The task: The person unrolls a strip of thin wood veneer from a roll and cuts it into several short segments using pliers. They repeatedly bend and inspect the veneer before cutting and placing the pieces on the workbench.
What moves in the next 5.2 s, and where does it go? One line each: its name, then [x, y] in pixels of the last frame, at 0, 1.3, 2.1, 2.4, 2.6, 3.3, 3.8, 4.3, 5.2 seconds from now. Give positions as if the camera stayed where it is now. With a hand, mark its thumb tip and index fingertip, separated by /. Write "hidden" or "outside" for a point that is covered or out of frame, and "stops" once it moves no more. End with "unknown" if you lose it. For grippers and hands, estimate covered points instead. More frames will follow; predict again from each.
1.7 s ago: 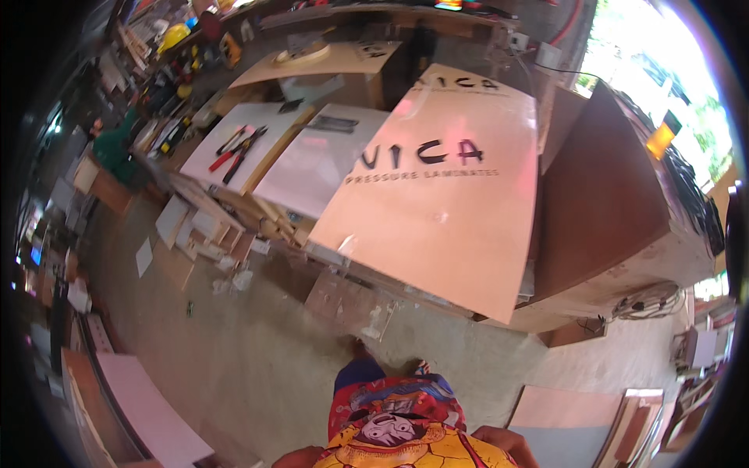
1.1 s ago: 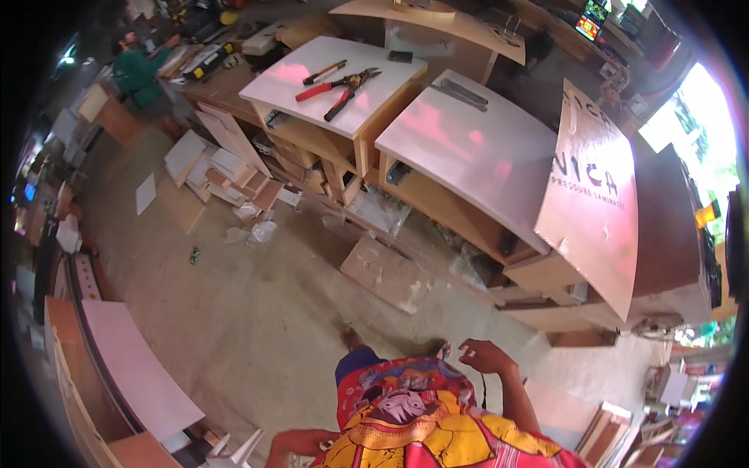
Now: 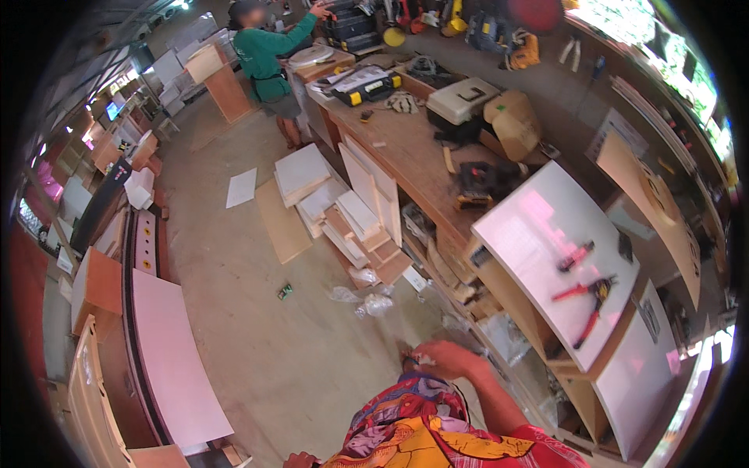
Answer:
left hand: [319, 452]/[313, 446] [110, 206]/[107, 196] [128, 128]/[130, 124] unknown
right hand: [419, 370]/[414, 355] [341, 299]/[342, 304] [257, 181]/[261, 184] [235, 190]/[240, 194] [238, 181]/[241, 186] [303, 75]/[307, 59] [312, 76]/[311, 64] [313, 70]/[312, 57] [309, 77]/[319, 71]

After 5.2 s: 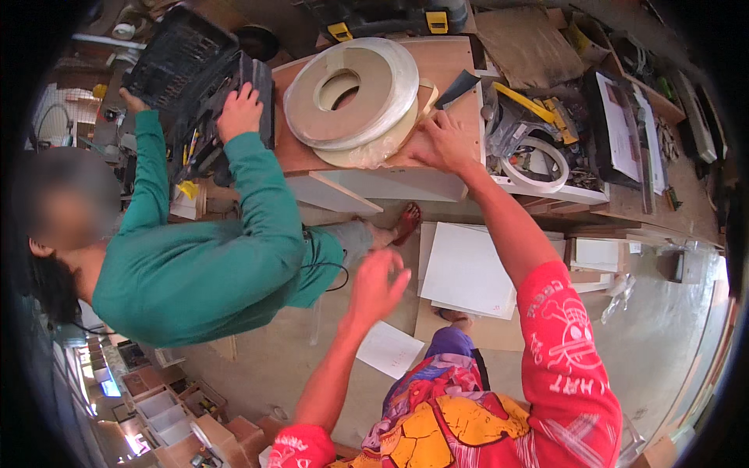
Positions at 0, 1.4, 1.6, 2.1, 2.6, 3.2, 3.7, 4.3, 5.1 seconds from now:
tan wood veneer roll: [363, 119] [363, 119] [363, 119] [373, 146] [462, 337] outside outside outside hidden
stack of white and beige edge banding rolls: [349, 91] [353, 77] [341, 68] [349, 71] [352, 81] [342, 43] stops
left hand: [405, 274]/[395, 263] [358, 96]/[351, 51] [345, 78]/[347, 43] [355, 82]/[353, 45] [385, 114]/[366, 61] [442, 111]/[441, 96] [458, 293]/[464, 281] [561, 464]/[570, 462] [670, 439]/[667, 436]
right hand: [412, 153]/[421, 123] [413, 166]/[415, 114] [395, 175]/[384, 123] [383, 192]/[380, 173] [458, 406]/[473, 358] outside outside outside unknown

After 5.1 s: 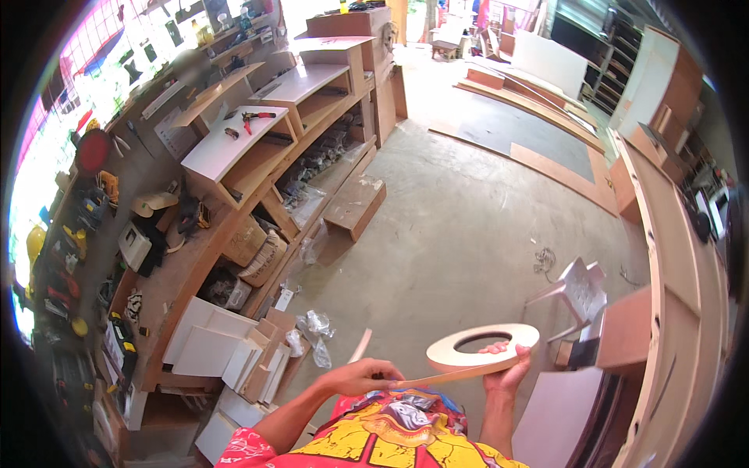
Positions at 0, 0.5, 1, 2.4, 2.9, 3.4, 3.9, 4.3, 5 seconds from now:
tan wood veneer roll: [482, 347] [416, 170] [346, 70] [301, 64] [297, 80] [296, 91] stops
left hand: [399, 384]/[398, 384] [386, 210]/[380, 212] [354, 123]/[350, 125] [307, 106]/[305, 108] [319, 117]/[316, 128] [322, 132]/[321, 139] [323, 136]/[321, 140] [320, 124]/[319, 128] [324, 125]/[324, 132]
right hand: [521, 345]/[509, 344] [462, 160]/[453, 167] [389, 71]/[373, 75] [332, 72]/[321, 76] [317, 74]/[307, 81] [316, 81]/[313, 89] [316, 84]/[315, 90] [307, 84]/[307, 83] [326, 117]/[322, 122]

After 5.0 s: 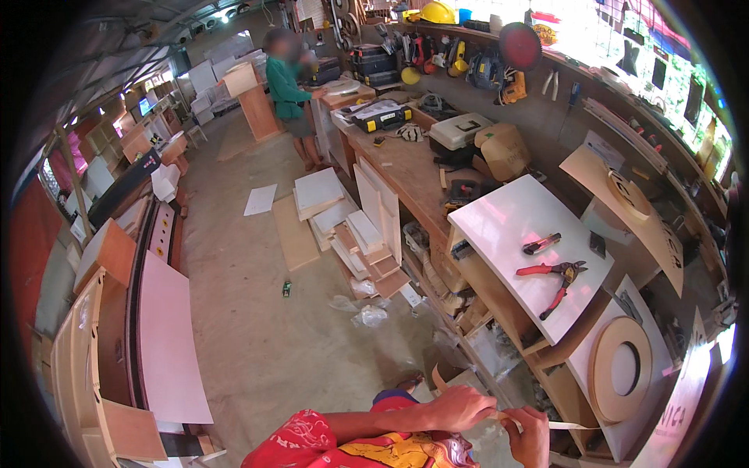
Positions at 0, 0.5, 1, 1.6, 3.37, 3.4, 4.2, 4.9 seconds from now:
left hand: [493, 413]/[485, 410] [486, 424]/[488, 418] [490, 408]/[477, 407] [470, 384]/[464, 380] [507, 341]/[499, 344] [509, 331]/[500, 335] [612, 187]/[617, 184] [606, 194]/[607, 192]
right hand: [509, 422]/[505, 412] [510, 423]/[508, 421] [502, 418]/[501, 413] [557, 422]/[559, 419] [564, 361]/[574, 368] [563, 358]/[573, 365] [613, 305]/[617, 299] [645, 291]/[649, 287]

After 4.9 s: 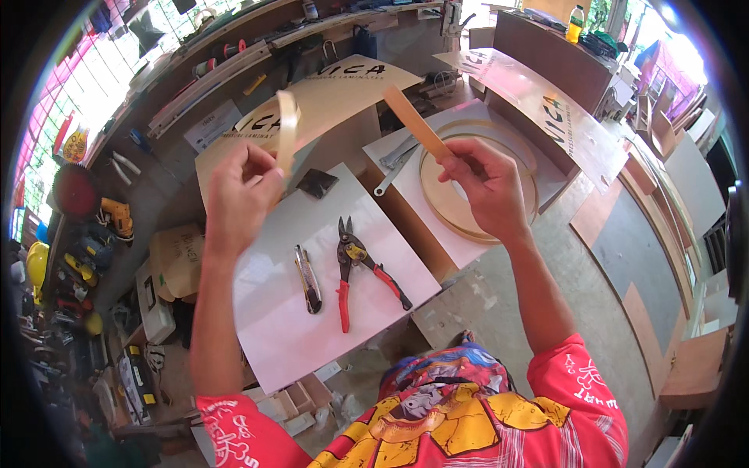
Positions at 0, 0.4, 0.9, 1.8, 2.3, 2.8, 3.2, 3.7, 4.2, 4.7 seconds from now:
short wood veneer strip: [287, 135] [385, 185] [446, 201] [434, 263] [450, 292] [448, 290] [449, 289] [453, 279] [452, 274] [459, 279]
left hand: [272, 174]/[270, 172] [415, 200]/[393, 178] [476, 224]/[455, 196] [390, 309]/[347, 277] [390, 343]/[363, 314] [370, 351]/[335, 343] [387, 345]/[347, 343] [393, 345]/[375, 341] [407, 318]/[388, 330] [377, 328]/[372, 331]
right hand: [445, 163]/[438, 151] [467, 186]/[447, 168] [480, 210]/[468, 200] [524, 249]/[488, 234] [487, 254]/[456, 239] [504, 247]/[482, 224] [499, 238]/[482, 223] [495, 224]/[487, 218] [504, 222]/[499, 213] [508, 228]/[503, 219]

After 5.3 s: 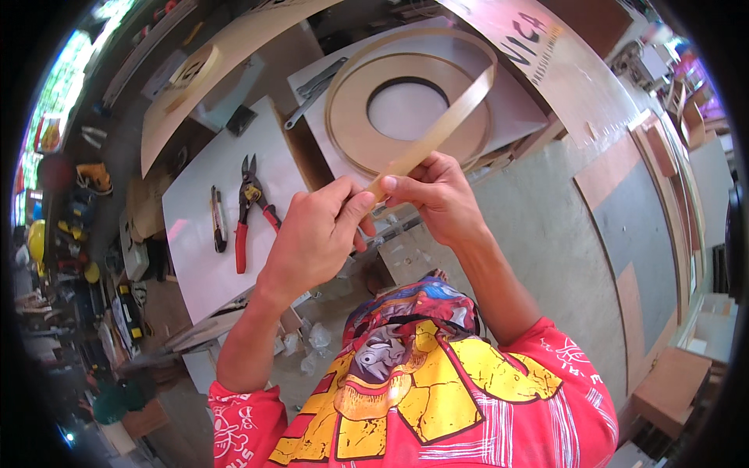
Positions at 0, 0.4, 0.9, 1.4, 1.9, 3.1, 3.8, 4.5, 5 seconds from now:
short wood veneer strip: [374, 192] [370, 189] [366, 260] [365, 292] [290, 306] [270, 338] [302, 276] [267, 243] [281, 277]
left hand: [374, 195]/[366, 208] [370, 183]/[374, 206] [376, 186]/[385, 208] [380, 205]/[409, 224] [375, 221]/[368, 211] [347, 217]/[349, 226] [296, 195]/[296, 199] [276, 228]/[302, 223] [292, 261]/[316, 252]
right hand: [389, 178]/[383, 165] [408, 165]/[385, 156] [408, 169]/[393, 162] [414, 185]/[400, 180] [394, 216]/[383, 203] [420, 267]/[408, 263] [192, 139]/[225, 137] [279, 203]/[279, 206] [290, 231]/[296, 240]

